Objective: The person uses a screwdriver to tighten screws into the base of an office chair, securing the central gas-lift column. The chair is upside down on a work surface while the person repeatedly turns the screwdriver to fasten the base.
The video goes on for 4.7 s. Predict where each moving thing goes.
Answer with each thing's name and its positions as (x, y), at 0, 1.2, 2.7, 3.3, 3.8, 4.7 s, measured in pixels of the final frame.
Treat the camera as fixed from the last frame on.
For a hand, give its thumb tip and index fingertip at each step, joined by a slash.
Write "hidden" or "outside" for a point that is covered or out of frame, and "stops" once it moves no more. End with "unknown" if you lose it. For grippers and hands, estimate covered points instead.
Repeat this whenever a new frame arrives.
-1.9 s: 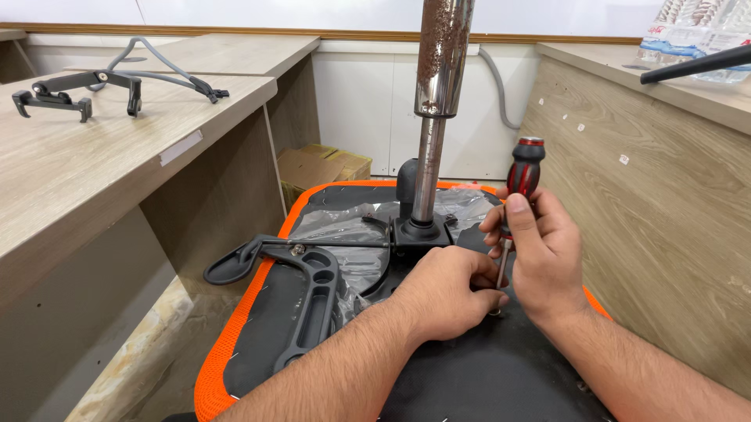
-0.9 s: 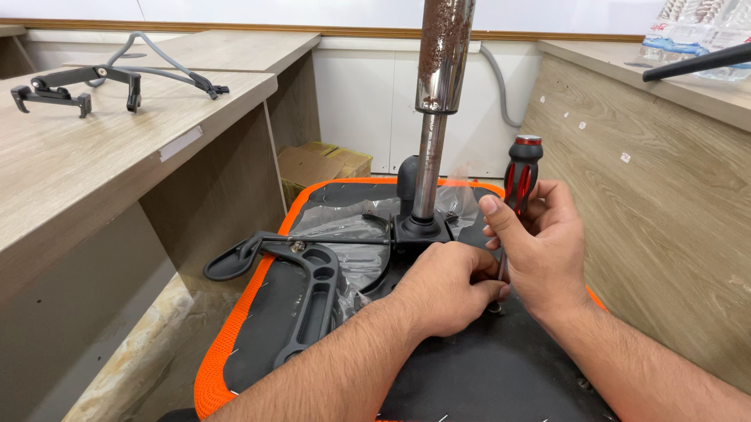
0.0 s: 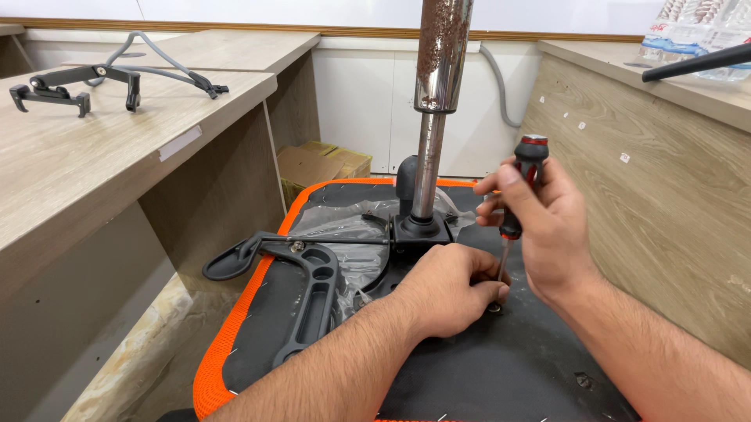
left hand: (505, 293)/(500, 288) (498, 306)/(497, 293) (496, 308)/(497, 293) stops
right hand: (507, 168)/(503, 166) (517, 94)/(502, 156) (467, 139)/(491, 169) (469, 142)/(499, 171) (477, 138)/(511, 172) (474, 144)/(492, 178)

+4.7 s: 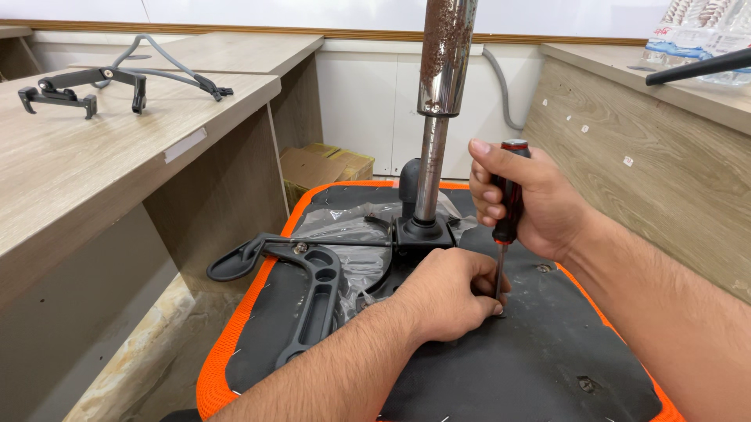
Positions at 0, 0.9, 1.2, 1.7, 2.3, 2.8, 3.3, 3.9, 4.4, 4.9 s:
right hand: (478, 146)/(496, 180) (478, 140)/(508, 169) (471, 140)/(498, 166) (467, 137)/(500, 171) (486, 132)/(507, 174) (471, 139)/(503, 170) (477, 136)/(505, 171) (476, 126)/(504, 160) (504, 122)/(515, 173) (483, 129)/(506, 177)

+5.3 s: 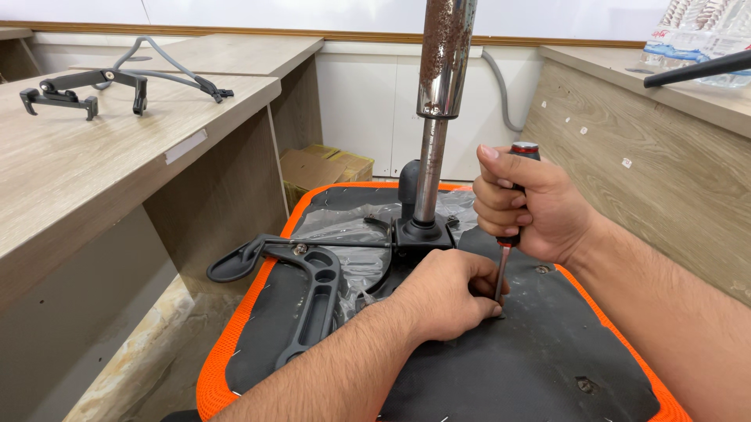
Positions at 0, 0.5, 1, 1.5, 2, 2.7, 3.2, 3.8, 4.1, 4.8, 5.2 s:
left hand: (496, 314)/(499, 296) (496, 312)/(500, 294) (497, 313)/(500, 293) (499, 314)/(502, 294) (498, 314)/(500, 294) (498, 315)/(498, 295) (499, 314)/(498, 295) (499, 308)/(489, 294) (501, 306)/(490, 295) (504, 301)/(497, 288) (507, 298)/(502, 285)
right hand: (484, 145)/(520, 187) (493, 123)/(518, 164) (490, 130)/(506, 164) (499, 140)/(532, 171) (505, 143)/(522, 169) (514, 127)/(510, 162) (561, 121)/(537, 148) (553, 134)/(511, 158) (535, 157)/(520, 169) (517, 179)/(525, 177) (521, 181)/(519, 179)

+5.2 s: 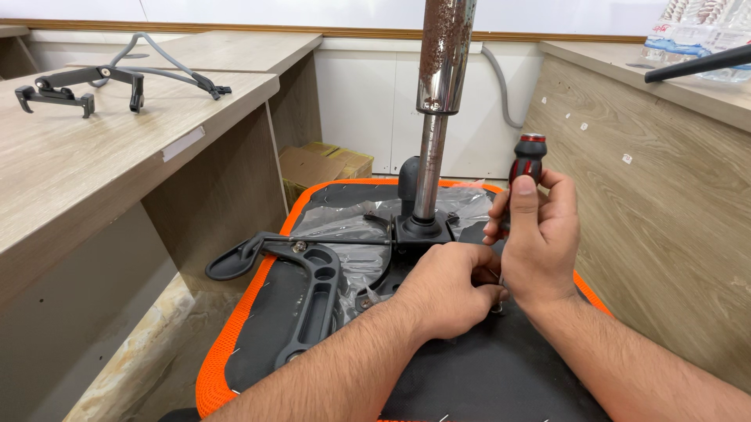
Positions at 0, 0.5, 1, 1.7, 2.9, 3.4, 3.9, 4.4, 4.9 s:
left hand: (507, 296)/(502, 283) (509, 295)/(501, 285) (499, 293)/(488, 285) (503, 292)/(496, 284) (503, 299)/(490, 291) (502, 297)/(497, 281) (506, 296)/(498, 284) (501, 298)/(484, 287) (501, 305)/(500, 287)
right hand: (521, 179)/(519, 177) (527, 183)/(507, 186) (493, 198)/(509, 186) (520, 186)/(508, 188) (521, 188)/(514, 185) (503, 193)/(513, 185) (520, 187)/(502, 190) (513, 191)/(509, 184) (507, 191)/(506, 188)

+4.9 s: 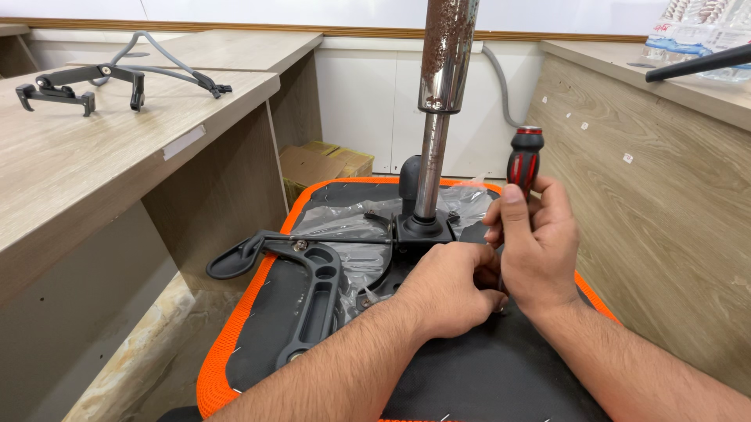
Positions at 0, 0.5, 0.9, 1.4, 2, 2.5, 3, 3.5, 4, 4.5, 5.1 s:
red and black screwdriver: (516, 199) (521, 200) (519, 199) (521, 198) (513, 198) (510, 197) (512, 199) (501, 199) (494, 202) (506, 202) (503, 203)
left hand: (502, 303)/(501, 286) (502, 305)/(501, 285) (501, 308)/(495, 287) (498, 309)/(492, 287) (504, 300)/(501, 285) (500, 293)/(489, 285) (512, 286)/(505, 277) (511, 295)/(496, 286) (511, 303)/(495, 287) stops
right hand: (509, 189)/(508, 186) (525, 184)/(506, 181) (517, 184)/(510, 184) (505, 193)/(519, 182) (516, 188)/(499, 185) (502, 194)/(509, 186) (519, 184)/(500, 190) (498, 132)/(499, 137) (503, 112)/(479, 143) (511, 106)/(495, 135) (509, 107)/(498, 136)

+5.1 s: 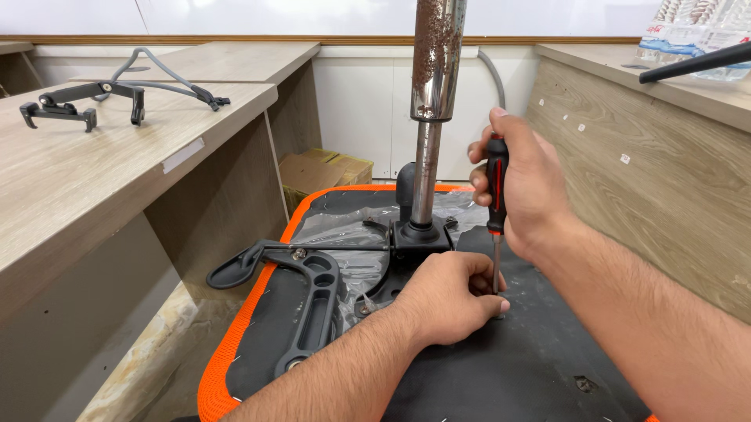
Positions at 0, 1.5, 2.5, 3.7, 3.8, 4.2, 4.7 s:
red and black screwdriver: (496, 207) (488, 213) (497, 200) (512, 206) stops
left hand: (504, 308)/(495, 296) (440, 175)/(421, 203) (504, 305)/(498, 291) (507, 321)/(499, 307) stops
right hand: (500, 113)/(491, 142) (469, 121)/(470, 160) (504, 128)/(488, 150) (499, 184)/(507, 181) (507, 186)/(506, 187) (509, 185)/(507, 186) (531, 185)/(502, 187)

